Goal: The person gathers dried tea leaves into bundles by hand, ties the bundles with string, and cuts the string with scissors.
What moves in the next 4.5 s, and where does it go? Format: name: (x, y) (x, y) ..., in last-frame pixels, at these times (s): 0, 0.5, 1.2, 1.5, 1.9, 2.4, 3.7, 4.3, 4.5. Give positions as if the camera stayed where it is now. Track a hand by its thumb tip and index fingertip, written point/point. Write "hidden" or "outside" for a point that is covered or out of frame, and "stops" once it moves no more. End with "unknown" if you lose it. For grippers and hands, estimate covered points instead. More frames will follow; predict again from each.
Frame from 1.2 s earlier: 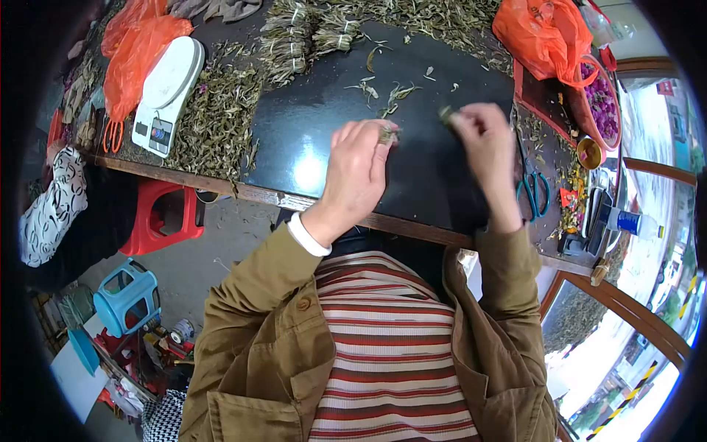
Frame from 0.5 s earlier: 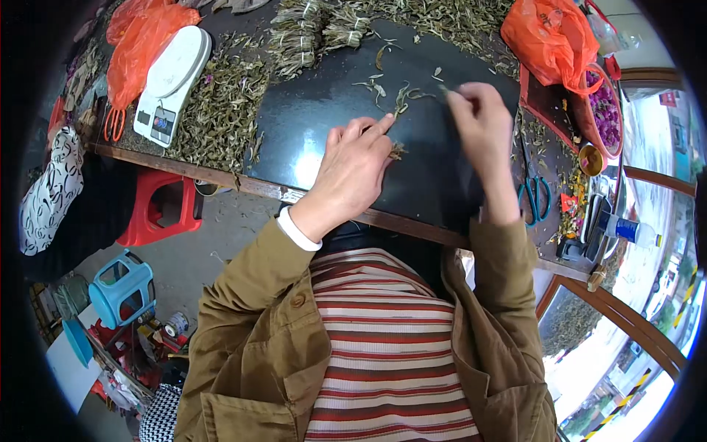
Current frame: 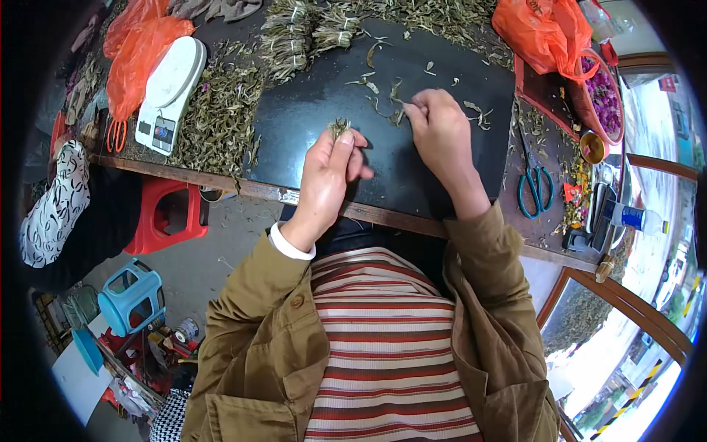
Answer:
small bunch of aligned tea leaves: (340, 129) (385, 139) (348, 116) (399, 123) (410, 123) (350, 109) (387, 73) (366, 65) (353, 58)
handful of loose dried tea leaves: hidden hidden hidden hidden hidden hidden hidden outside (448, 23)
dried tea leaf sprig: (398, 106) (392, 123) hidden hidden hidden hidden hidden hidden hidden
left hand: (352, 136)/(366, 139) (391, 152)/(400, 164) (355, 122)/(371, 129) (397, 133)/(408, 144) (414, 129)/(423, 144) (352, 118)/(366, 126) (388, 80)/(401, 91) (374, 71)/(389, 76) (364, 65)/(379, 72)
right hand: (412, 107)/(416, 104) (402, 142)/(399, 138) (392, 106)/(391, 101) (462, 123)/(463, 121) (476, 125)/(478, 119) (425, 129)/(419, 121) outside outside (466, 8)/(456, 1)

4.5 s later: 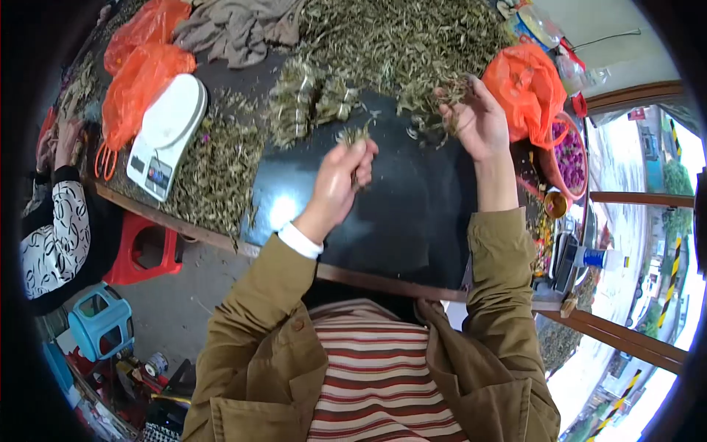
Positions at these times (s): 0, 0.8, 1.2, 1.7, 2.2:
small bunch of aligned tea leaves: (353, 138) (337, 139) (329, 139) (365, 205) (378, 190)
handful of loose dried tea leaves: (440, 105) (413, 171) (415, 179) stops
right hand: (458, 93)/(450, 84) (411, 156)/(410, 146) (449, 193)/(452, 180) (459, 183)/(463, 181) (401, 209)/(401, 202)

